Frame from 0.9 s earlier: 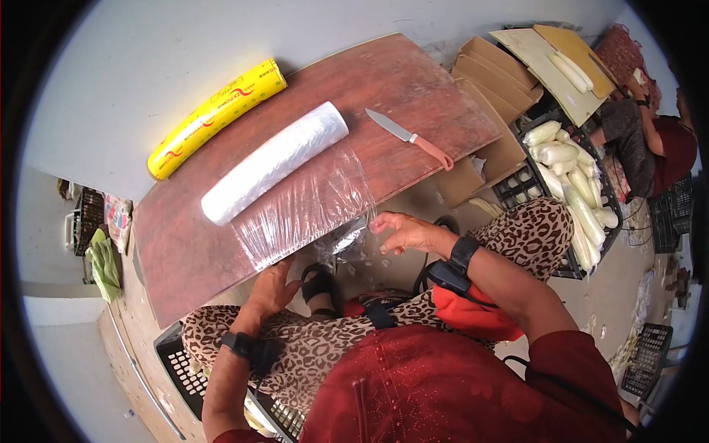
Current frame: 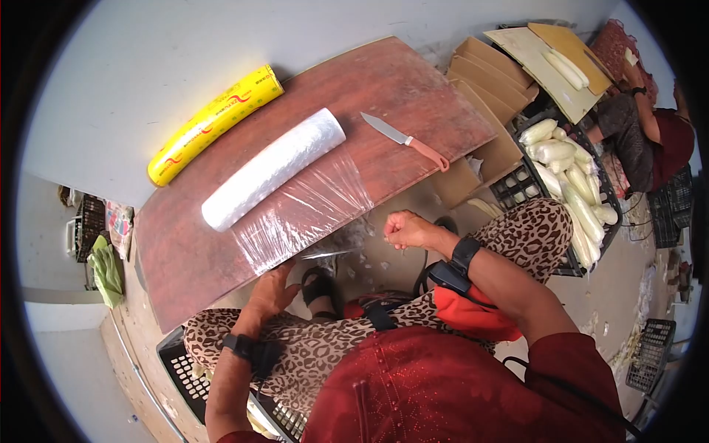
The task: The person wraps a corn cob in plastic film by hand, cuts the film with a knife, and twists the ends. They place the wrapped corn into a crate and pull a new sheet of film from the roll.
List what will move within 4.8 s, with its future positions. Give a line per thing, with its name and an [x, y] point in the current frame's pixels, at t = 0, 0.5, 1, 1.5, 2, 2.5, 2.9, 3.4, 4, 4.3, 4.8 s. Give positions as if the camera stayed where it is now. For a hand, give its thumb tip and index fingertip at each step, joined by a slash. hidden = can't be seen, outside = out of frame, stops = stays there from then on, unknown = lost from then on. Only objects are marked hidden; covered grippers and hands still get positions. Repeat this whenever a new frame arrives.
left hand: [298, 288]/[291, 260] [298, 289]/[292, 263] [298, 288]/[294, 262] [298, 289]/[296, 263] [298, 288]/[297, 264] [298, 288]/[295, 264] [299, 289]/[296, 265] [301, 291]/[295, 266] [288, 293]/[290, 275] [280, 310]/[284, 303] [250, 242]/[244, 219]
right hand: [385, 241]/[387, 237] [388, 257]/[387, 251] [392, 257]/[394, 252] [398, 257]/[393, 249] [398, 260]/[399, 255] [404, 258]/[407, 253] [401, 246]/[397, 234] [387, 229]/[387, 229] [378, 215]/[376, 212] [375, 212]/[373, 206] [383, 221]/[379, 215]

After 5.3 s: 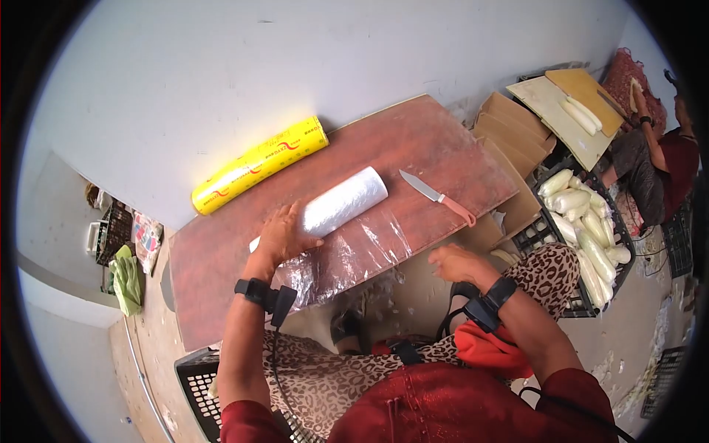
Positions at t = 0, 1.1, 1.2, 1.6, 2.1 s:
white roll of plastic film: [323, 213] [310, 181] stops
left hand: [316, 242]/[300, 204] [306, 204]/[299, 170] [325, 211]/[321, 180] [391, 260]/[385, 231] [402, 276]/[412, 243]
right hand: [437, 275]/[434, 262] [442, 275]/[440, 265] [449, 275]/[447, 264] [549, 197]/[548, 189] [570, 216]/[572, 214]

